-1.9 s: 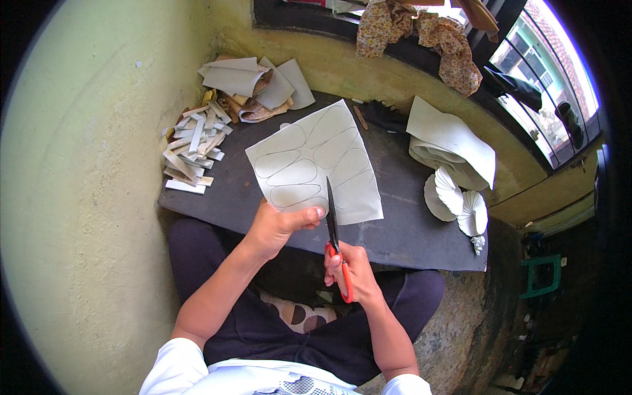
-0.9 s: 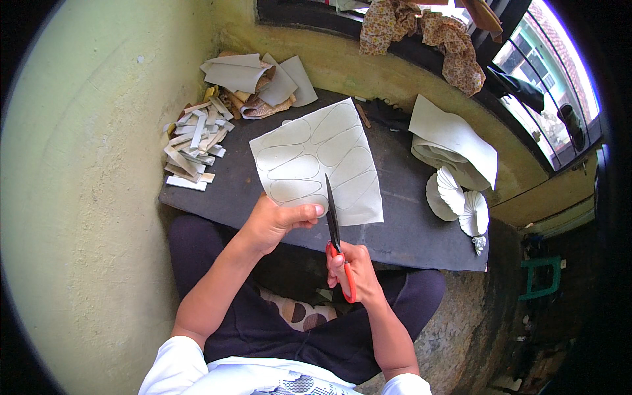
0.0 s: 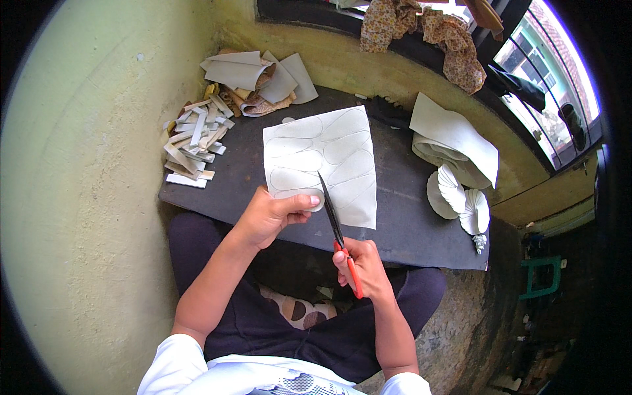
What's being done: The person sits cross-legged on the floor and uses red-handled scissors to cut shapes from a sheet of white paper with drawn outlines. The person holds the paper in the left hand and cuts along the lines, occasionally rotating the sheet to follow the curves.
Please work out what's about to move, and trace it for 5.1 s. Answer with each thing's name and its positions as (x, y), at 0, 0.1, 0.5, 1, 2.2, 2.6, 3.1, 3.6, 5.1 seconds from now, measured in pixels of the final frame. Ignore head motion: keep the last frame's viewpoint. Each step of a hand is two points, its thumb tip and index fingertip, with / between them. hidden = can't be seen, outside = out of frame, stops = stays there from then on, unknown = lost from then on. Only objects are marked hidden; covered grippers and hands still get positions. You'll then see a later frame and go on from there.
white paper sheet with drawn outlines: (322, 164) (325, 163) (328, 164) (326, 164) (330, 166) (330, 167) (333, 173) (334, 173) (340, 175)
left hand: (316, 200)/(313, 188) (317, 196)/(314, 186) (325, 199)/(322, 189) (327, 203)/(325, 197) (330, 204)/(327, 198) (331, 204)/(324, 202) (325, 205)/(320, 202) (326, 203)/(320, 203) (324, 195)/(318, 191)
right hand: (331, 249)/(346, 266) (333, 248)/(342, 267) (337, 246)/(331, 265) (337, 246)/(336, 261) (339, 244)/(334, 261) (339, 244)/(337, 262) (340, 248)/(343, 264) (339, 249)/(345, 266) (325, 243)/(328, 261)

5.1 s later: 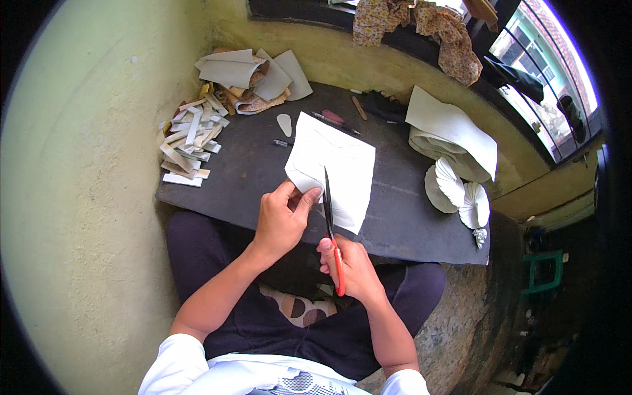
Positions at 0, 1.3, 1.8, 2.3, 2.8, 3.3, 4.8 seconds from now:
white paper sheet with drawn outlines: (334, 170) (350, 173) (348, 173) (346, 177) (347, 181) (351, 180) (356, 187)
left hand: (319, 190)/(313, 187) (324, 201)/(328, 195) (322, 201)/(327, 195) (318, 200)/(323, 198) (315, 203)/(319, 201) (315, 197)/(316, 193) (323, 197)/(322, 205)
right hand: (321, 239)/(325, 257) (339, 238)/(333, 258) (342, 238)/(335, 262) (338, 241)/(337, 262) (331, 244)/(336, 252) (329, 242)/(341, 252) (334, 237)/(326, 258)

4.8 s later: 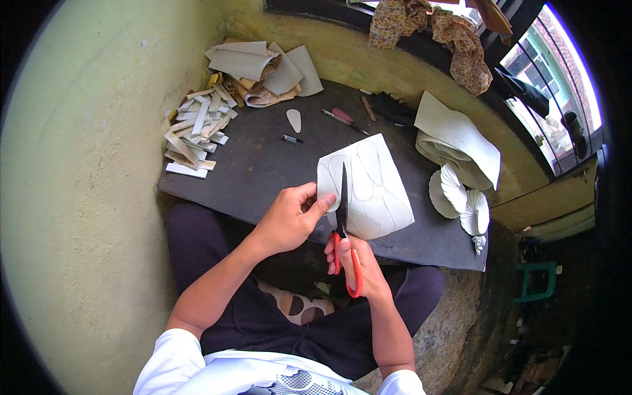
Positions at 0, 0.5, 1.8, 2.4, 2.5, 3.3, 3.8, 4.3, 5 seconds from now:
left hand: (333, 196)/(330, 203) (334, 200)/(328, 206) (330, 201)/(332, 205) (328, 202)/(329, 205) (328, 202)/(329, 205) (328, 190)/(324, 189) (328, 193)/(327, 192) (331, 200)/(333, 200) (328, 199)/(331, 200)
right hand: (342, 237)/(330, 256) (340, 240)/(332, 257) (342, 245)/(338, 262) (341, 245)/(339, 265) (342, 244)/(339, 265) (331, 239)/(329, 260) (336, 239)/(330, 259) (343, 244)/(336, 263) (339, 249)/(337, 262)

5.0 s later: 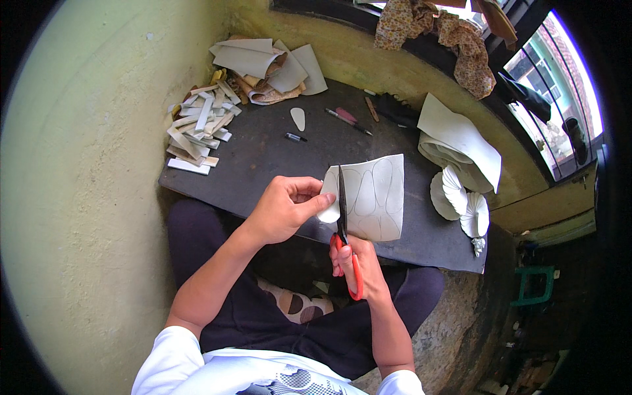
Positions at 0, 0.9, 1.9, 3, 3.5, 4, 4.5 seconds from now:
white petal-shaped paper cutout: (329, 197) (328, 197) (328, 199) (328, 209) (325, 210) (327, 213) (326, 218)

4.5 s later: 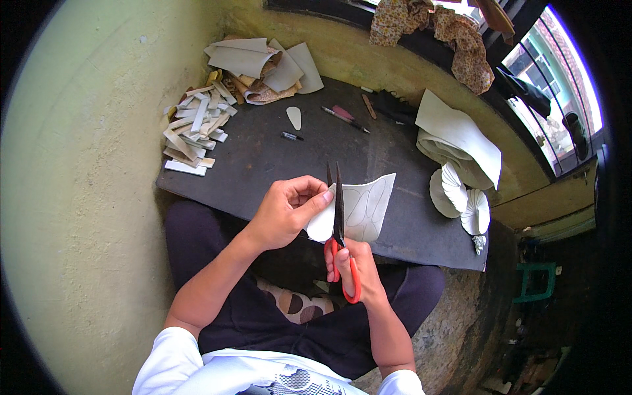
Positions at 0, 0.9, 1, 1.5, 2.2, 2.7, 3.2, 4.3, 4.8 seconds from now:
white petal-shaped paper cutout: (322, 217) (315, 218) (316, 216) (318, 213) (318, 221) (310, 202) (307, 203) (306, 188) (307, 192)
left hand: (330, 197)/(333, 200) (326, 196)/(327, 199) (326, 196)/(325, 197) (329, 196)/(329, 192) (334, 204)/(334, 202) (331, 202)/(331, 200) (334, 204)/(332, 203) (330, 197)/(312, 175) (330, 199)/(309, 182)

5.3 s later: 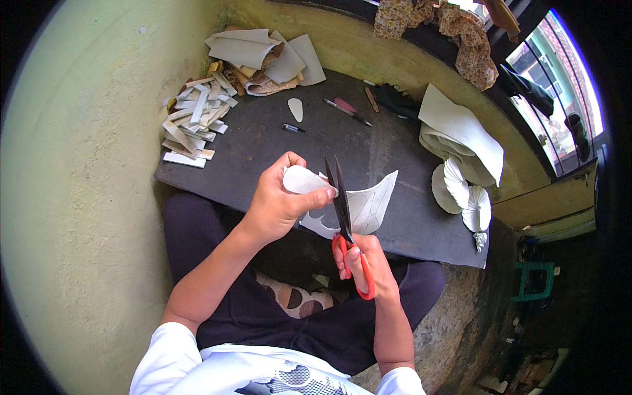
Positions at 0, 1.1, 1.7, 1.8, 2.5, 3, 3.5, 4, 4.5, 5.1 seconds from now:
red-handled scissors: (347, 232) (345, 215) (382, 182) (386, 186) (390, 195) (397, 197) (366, 169) (372, 169) (369, 176) (386, 194)
white paper sheet with drawn outlines: (361, 207) (343, 186) (343, 186) (343, 186) (343, 186) (343, 186) (343, 186) (343, 186) (343, 186) (355, 191)
white petal-shaped paper cutout: (306, 181) (305, 165) (323, 189) (322, 185) (340, 198) (350, 194) (328, 176) (290, 108) (283, 109) (283, 109)
left hand: (331, 192)/(306, 170) (326, 176)/(309, 160) (333, 193)/(331, 186) (328, 192)/(325, 183) (330, 193)/(329, 196) (313, 181)/(320, 164) (313, 181)/(314, 174) (281, 118)/(281, 109) (281, 126)/(281, 118) (333, 209)/(328, 177)
right hand: (353, 245)/(344, 263) (335, 221)/(342, 247) (346, 188)/(347, 189) (351, 190)/(352, 189) (352, 205)/(358, 203) (361, 203)/(365, 201) (336, 178)/(342, 176) (344, 174)/(347, 178) (342, 181)/(346, 184) (364, 195)/(363, 201)

